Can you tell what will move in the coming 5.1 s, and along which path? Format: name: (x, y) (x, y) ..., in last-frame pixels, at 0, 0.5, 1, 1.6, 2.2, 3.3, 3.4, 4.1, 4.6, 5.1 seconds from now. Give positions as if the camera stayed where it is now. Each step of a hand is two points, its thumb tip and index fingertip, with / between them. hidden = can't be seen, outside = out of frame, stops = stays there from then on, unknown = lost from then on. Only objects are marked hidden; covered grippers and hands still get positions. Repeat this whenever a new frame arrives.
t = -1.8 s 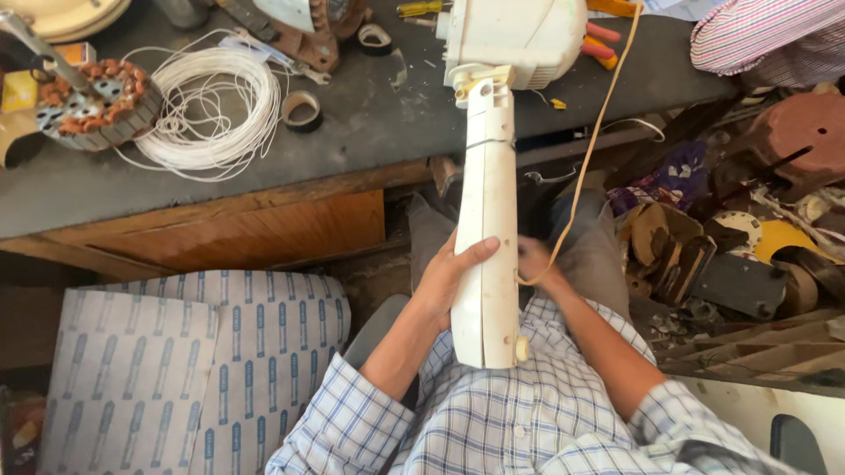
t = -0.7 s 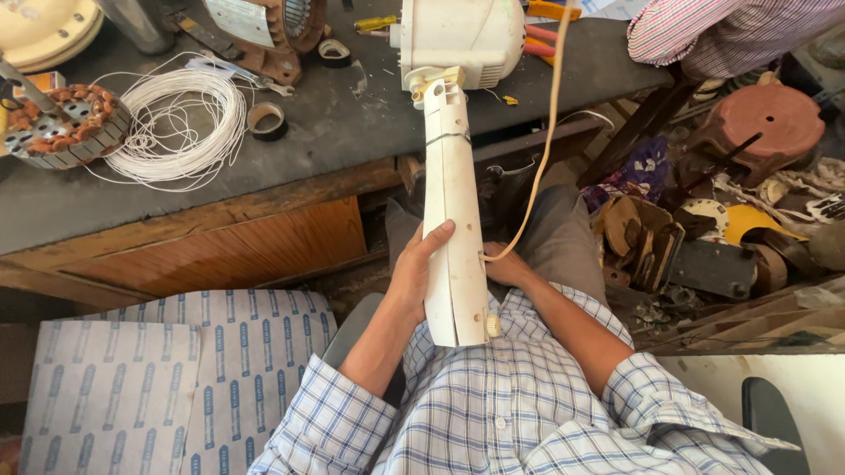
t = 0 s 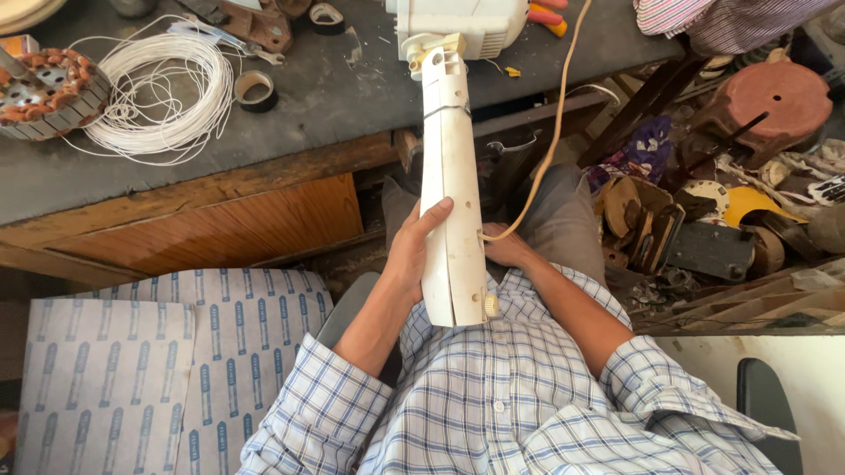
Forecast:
left hand: (446, 204)/(447, 191) (453, 209)/(452, 193) (466, 214)/(449, 192) (464, 212)/(449, 190) (463, 213)/(449, 192) (460, 206)/(456, 189) (458, 206)/(454, 188) (461, 203)/(450, 184) stops
right hand: (467, 246)/(466, 237) (469, 246)/(468, 237) (470, 244)/(468, 236) (470, 245)/(467, 234) (472, 247)/(467, 235) (555, 150)/(544, 162) (532, 165)/(524, 173) (482, 239)/(481, 236) (488, 242)/(483, 236) (490, 241)/(485, 237)

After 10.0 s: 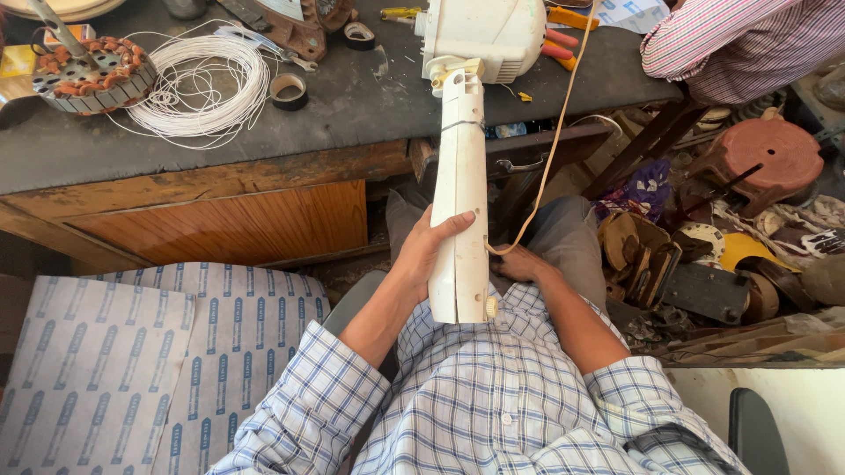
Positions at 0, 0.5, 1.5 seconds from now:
white fan motor housing with neck and cord: (462, 129) (463, 130) (458, 147)
left hand: (470, 217)/(458, 203) (470, 218)/(458, 202) (473, 241)/(446, 221)
right hand: (490, 267)/(483, 258) (489, 265)/(481, 260) (518, 34)/outside

